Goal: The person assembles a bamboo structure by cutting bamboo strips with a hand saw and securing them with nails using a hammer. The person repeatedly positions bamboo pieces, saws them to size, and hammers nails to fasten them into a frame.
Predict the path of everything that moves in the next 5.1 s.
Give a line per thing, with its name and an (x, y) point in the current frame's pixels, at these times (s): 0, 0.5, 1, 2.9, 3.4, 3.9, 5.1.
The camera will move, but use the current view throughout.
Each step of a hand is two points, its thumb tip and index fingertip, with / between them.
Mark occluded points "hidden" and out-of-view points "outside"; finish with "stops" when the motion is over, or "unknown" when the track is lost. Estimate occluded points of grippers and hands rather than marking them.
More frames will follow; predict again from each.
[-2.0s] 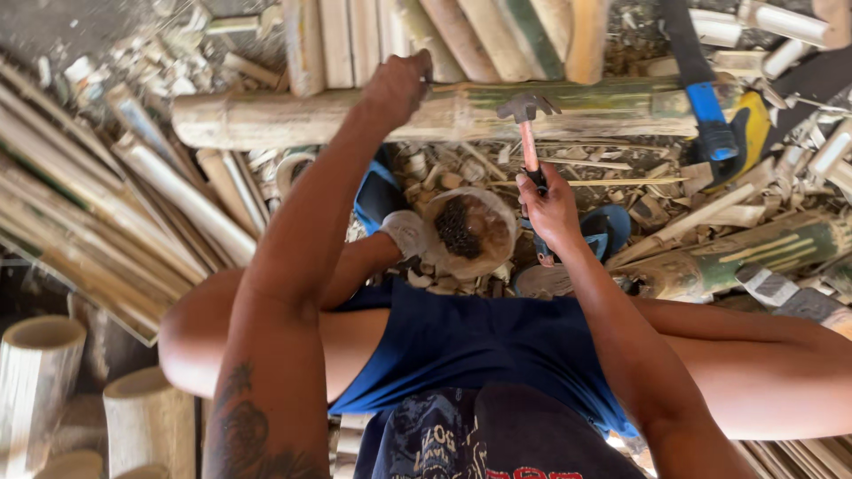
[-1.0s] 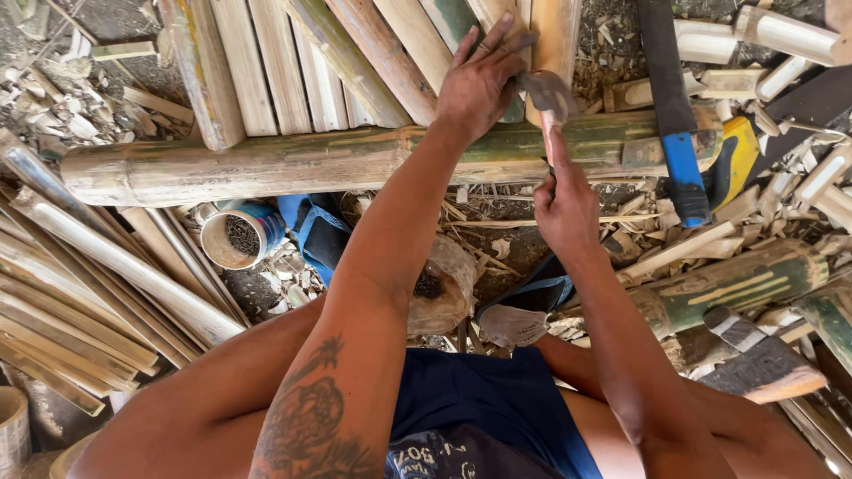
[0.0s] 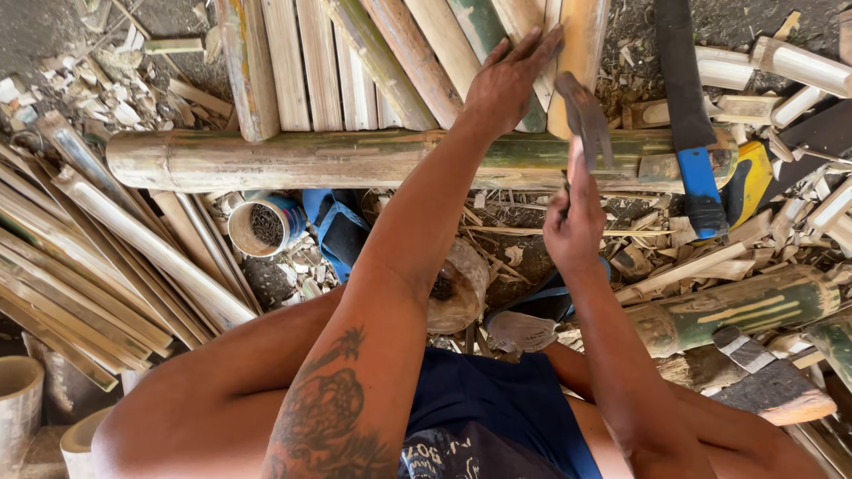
claw hammer with red and black handle: (579, 153) (483, 162) (300, 223) outside outside outside outside
left hand: (511, 86)/(555, 30) (351, 134)/(347, 127) (290, 221)/(292, 219) outside unknown
right hand: (562, 187)/(576, 148) (478, 204)/(488, 161) (316, 260)/(289, 219) (509, 13)/outside outside outside outside

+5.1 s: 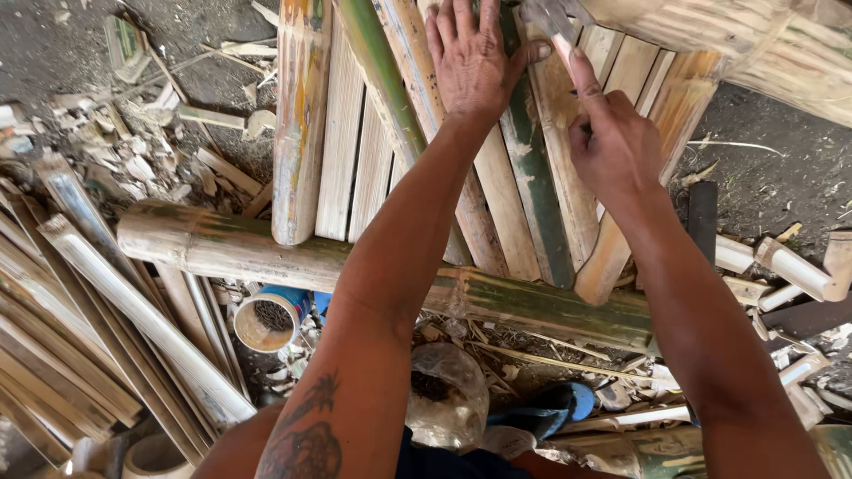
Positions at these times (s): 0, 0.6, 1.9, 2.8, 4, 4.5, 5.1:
claw hammer with red and black handle: (570, 60) (627, 186) (478, 233) stops
pale split bamboo strip: (146, 319) (146, 319) (146, 319) (146, 319) (146, 319) (178, 301) (180, 272)
left hand: (547, 44)/outside (537, 126)/(574, 108) (270, 373)/(270, 349) (213, 460)/(200, 423) (162, 448)/(144, 425) (87, 426)/(81, 408) outside/(158, 447)
right hand: (587, 126)/(584, 62) (607, 221)/(603, 217) outside outside outside outside outside

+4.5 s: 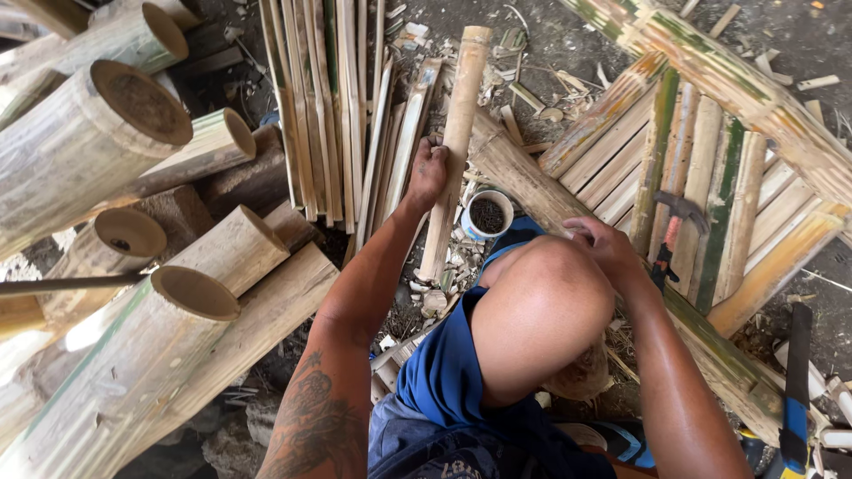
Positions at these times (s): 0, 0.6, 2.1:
pale split bamboo strip: (453, 153) (542, 116) (680, 390)
machete with blue handle: (796, 383) (796, 383) (807, 443)
left hand: (449, 144)/(444, 137) (572, 125)/(611, 131) (738, 426)/(743, 408)
right hand: (566, 236)/(567, 223) (638, 231)/(679, 197) (825, 460)/(839, 465)

